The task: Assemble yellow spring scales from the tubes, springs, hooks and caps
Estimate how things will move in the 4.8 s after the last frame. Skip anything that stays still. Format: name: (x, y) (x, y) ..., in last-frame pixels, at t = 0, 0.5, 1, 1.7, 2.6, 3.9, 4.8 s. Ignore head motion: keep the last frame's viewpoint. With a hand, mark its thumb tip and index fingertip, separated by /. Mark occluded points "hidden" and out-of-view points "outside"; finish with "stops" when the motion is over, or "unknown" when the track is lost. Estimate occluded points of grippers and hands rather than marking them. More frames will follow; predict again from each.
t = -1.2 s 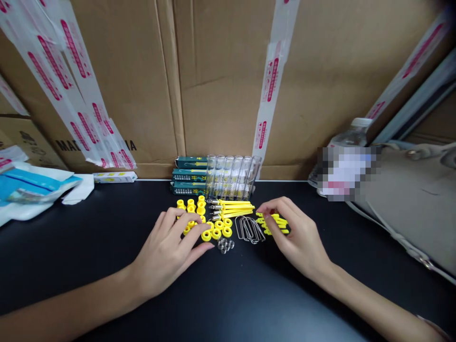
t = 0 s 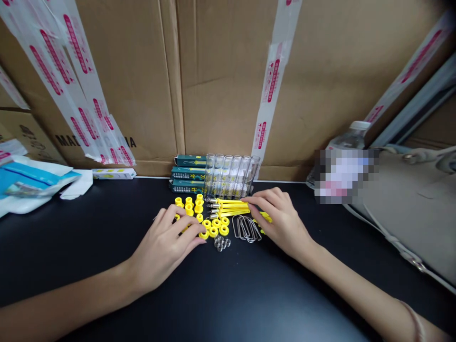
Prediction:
yellow plastic rod with spring: (232, 213) (230, 214) (228, 211) (207, 220) (204, 230) (214, 237) (214, 242)
yellow ring cap: (224, 231) (224, 231) (224, 231) (224, 231) (225, 230) (232, 234) (230, 241)
left hand: (203, 237)/(204, 233) (192, 235)/(212, 242) (199, 251)/(200, 236) (191, 226)/(197, 226) (199, 235)/(207, 230) (205, 240)/(212, 236) (206, 245)/(206, 249)
right hand: (251, 207)/(241, 203) (240, 208)/(235, 207) (242, 218)/(241, 216) (240, 223)/(233, 219) (230, 232)/(227, 227) (233, 242)/(232, 234) (230, 249)/(228, 237)

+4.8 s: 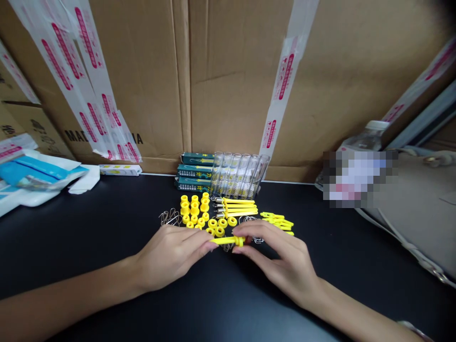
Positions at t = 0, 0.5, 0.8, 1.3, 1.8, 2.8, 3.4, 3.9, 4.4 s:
yellow plastic rod with spring: (222, 241) (220, 244) (220, 243) (221, 239) (222, 250) (225, 289) (212, 231) (154, 185) (167, 230)
yellow ring cap: (239, 241) (238, 244) (237, 244) (233, 241) (224, 251) (214, 279) (196, 233) (145, 198) (151, 230)
left hand: (213, 244)/(212, 248) (214, 248)/(203, 256) (216, 247)/(213, 246) (206, 239)/(218, 237) (223, 258)/(219, 241) (207, 291)/(228, 283) (191, 234)/(201, 226) (163, 189)/(164, 200) (159, 229)/(176, 208)
right hand: (238, 249)/(235, 237) (240, 251)/(238, 250) (236, 254)/(233, 238) (236, 251)/(231, 235) (236, 266)/(232, 239) (248, 230)/(237, 226) (239, 241)/(224, 215) (224, 272)/(203, 265) (213, 309)/(191, 310)

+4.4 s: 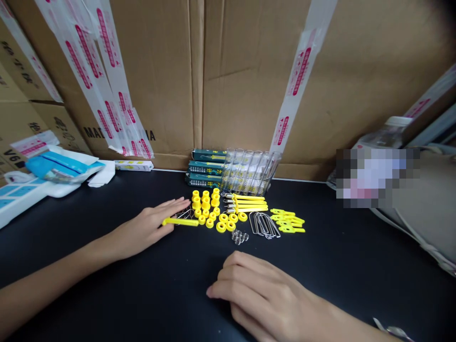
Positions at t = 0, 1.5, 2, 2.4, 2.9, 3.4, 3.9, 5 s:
yellow plastic rod with spring: (180, 222) (156, 201) (176, 206) (223, 206) (226, 215) (225, 217) (232, 239) (242, 258)
yellow ring cap: (166, 221) (151, 214) (169, 217) hidden hidden hidden hidden hidden
bunch of metal S-hooks: (183, 214) (245, 275) (292, 253) (312, 247) stops
left hand: (174, 221)/(189, 202) (176, 206)/(182, 205) (187, 214)/(184, 219) (219, 212)/(218, 229) (226, 219)/(225, 236) (225, 219)/(223, 238) (227, 234)/(227, 241) (236, 247)/(236, 250)
right hand: (230, 294)/(210, 294) (267, 322)/(234, 285) (312, 278)/(288, 244) (285, 223)/(276, 219) (236, 242)/(237, 225) (240, 235)/(235, 228) (243, 231)/(240, 227) (252, 231)/(251, 228)

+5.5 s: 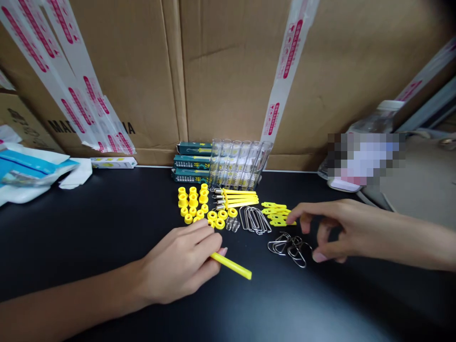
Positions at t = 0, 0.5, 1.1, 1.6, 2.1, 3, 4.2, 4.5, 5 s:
yellow plastic rod with spring: (229, 264) (227, 254) (226, 234) (227, 236) (227, 234) (221, 227) (220, 231) (225, 236) (230, 252)
bunch of metal S-hooks: (289, 249) (273, 253) (265, 252) stops
single metal S-hook: hidden hidden hidden hidden (277, 245) (243, 223) (238, 239) (244, 242) (244, 250)
left hand: (223, 249)/(212, 266) (219, 245)/(208, 261) (220, 236)/(219, 240) (219, 239)/(219, 247) (216, 237)/(217, 244) (208, 233)/(219, 235) (215, 236)/(216, 240) (218, 241)/(222, 245) (224, 254)/(231, 249)
right hand: (311, 246)/(291, 230) (282, 256)/(276, 252) (276, 247)/(276, 250) (281, 246)/(276, 252) (291, 248)/(287, 251) (246, 236)/(244, 225) (242, 247)/(230, 242) (246, 247)/(237, 241) (245, 242)/(236, 237)

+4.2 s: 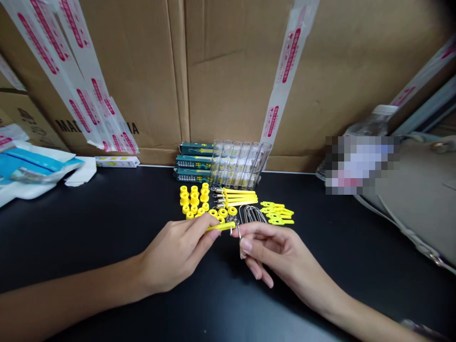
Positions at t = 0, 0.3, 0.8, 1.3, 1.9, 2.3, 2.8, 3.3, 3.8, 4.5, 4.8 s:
yellow plastic rod with spring: (220, 227) (225, 232) (230, 247) (227, 245) (226, 245) (226, 248) (225, 245) (222, 251) (222, 254) (220, 249) (218, 247)
single metal S-hook: (237, 234) (243, 237) (243, 244) (245, 237) (234, 240) (234, 247) (237, 246) (230, 251) (223, 254) (223, 252) (220, 250)
left hand: (215, 231)/(217, 236) (218, 236)/(222, 240) (224, 249)/(230, 245) (223, 248)/(228, 247) (223, 248)/(230, 247) (223, 247)/(231, 245) (216, 246)/(235, 240) (225, 263)/(232, 249) (219, 262)/(227, 256) (221, 248)/(216, 262) (218, 236)/(211, 259)
right hand: (241, 241)/(229, 237) (244, 242)/(236, 237) (244, 238)/(235, 233) (243, 235)/(230, 216) (234, 256)/(228, 212) (231, 272)/(234, 228) (247, 251)/(241, 247) (247, 253)/(239, 256) (246, 248)/(234, 251) (237, 259)/(231, 258) (226, 258)/(228, 263)

